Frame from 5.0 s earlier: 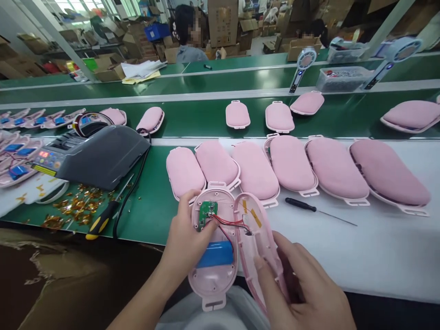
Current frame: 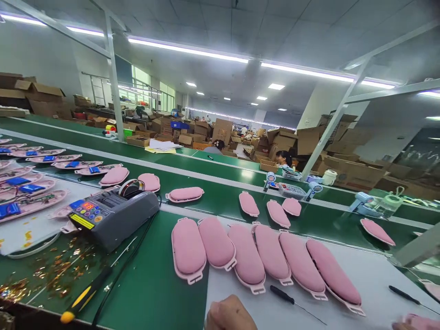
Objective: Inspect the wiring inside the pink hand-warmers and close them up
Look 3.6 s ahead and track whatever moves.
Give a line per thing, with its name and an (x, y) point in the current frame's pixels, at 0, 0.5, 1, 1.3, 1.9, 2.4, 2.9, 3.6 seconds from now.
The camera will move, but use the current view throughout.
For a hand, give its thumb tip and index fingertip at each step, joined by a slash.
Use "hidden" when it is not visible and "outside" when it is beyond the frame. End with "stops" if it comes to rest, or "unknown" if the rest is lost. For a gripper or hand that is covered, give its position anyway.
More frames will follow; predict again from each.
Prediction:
pink hand-warmer: hidden hidden (209, 278) (199, 292) (205, 289) (206, 287) (210, 296) (214, 305)

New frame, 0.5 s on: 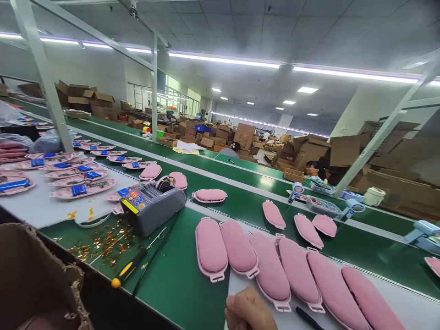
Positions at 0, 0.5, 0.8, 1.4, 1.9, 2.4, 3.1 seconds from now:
pink hand-warmer: hidden (240, 276) (232, 286) (237, 285) (236, 284) (240, 294) (245, 303)

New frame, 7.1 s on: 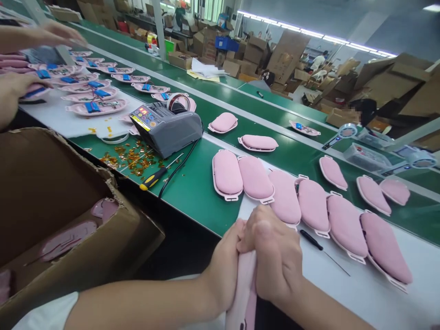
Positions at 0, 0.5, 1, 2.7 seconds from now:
pink hand-warmer: (245, 280) (254, 254) (240, 228) (291, 125)
right hand: (264, 222)/(249, 263) (262, 235)/(239, 245) (255, 227)/(257, 210) unknown

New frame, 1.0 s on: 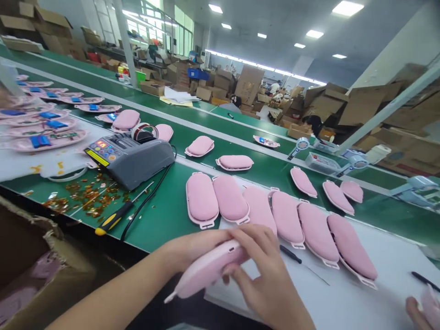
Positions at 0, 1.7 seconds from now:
pink hand-warmer: (210, 266) (256, 144)
left hand: (246, 233)/(246, 247) (256, 161)/(251, 140)

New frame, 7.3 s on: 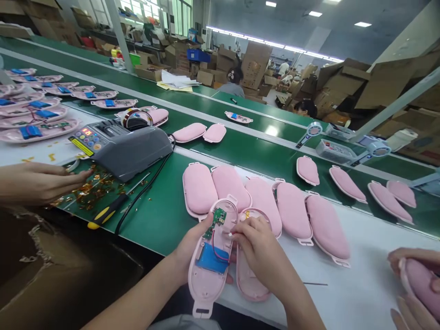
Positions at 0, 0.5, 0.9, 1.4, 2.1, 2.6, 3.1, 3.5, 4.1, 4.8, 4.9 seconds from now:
pink hand-warmer: (225, 253) (228, 255) (229, 258) (232, 260) (236, 257) (236, 260) (238, 261) (249, 248) (226, 245) (220, 243) (220, 244)
left hand: (214, 213)/(241, 234) (215, 214)/(239, 237) (222, 218)/(240, 226) (224, 217)/(238, 218) (225, 217)/(241, 226) (226, 222)/(239, 221) unknown
right hand: (240, 232)/(230, 235) (231, 238)/(231, 240) (227, 227)/(232, 235) (234, 230)/(242, 234) (239, 221)/(239, 230) (244, 234)/(245, 242) (244, 231)/(244, 238) (268, 259)/(267, 245) (253, 251)/(248, 256) (243, 253)/(236, 246) (243, 252)/(235, 245)

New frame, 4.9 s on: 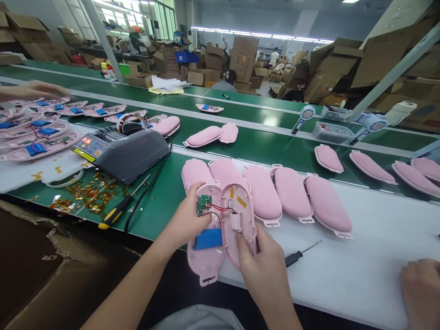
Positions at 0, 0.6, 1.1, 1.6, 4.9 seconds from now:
pink hand-warmer: (221, 228) (220, 227) (222, 236) (221, 234) (219, 277)
left hand: (212, 212)/(210, 187) (203, 212)/(217, 186) (215, 218)/(232, 206) (216, 211)/(225, 202) (238, 214)/(263, 218)
right hand: (243, 233)/(236, 228) (226, 242)/(229, 216) (242, 242)/(241, 218) (231, 236)/(230, 212) (246, 178)/(247, 218)

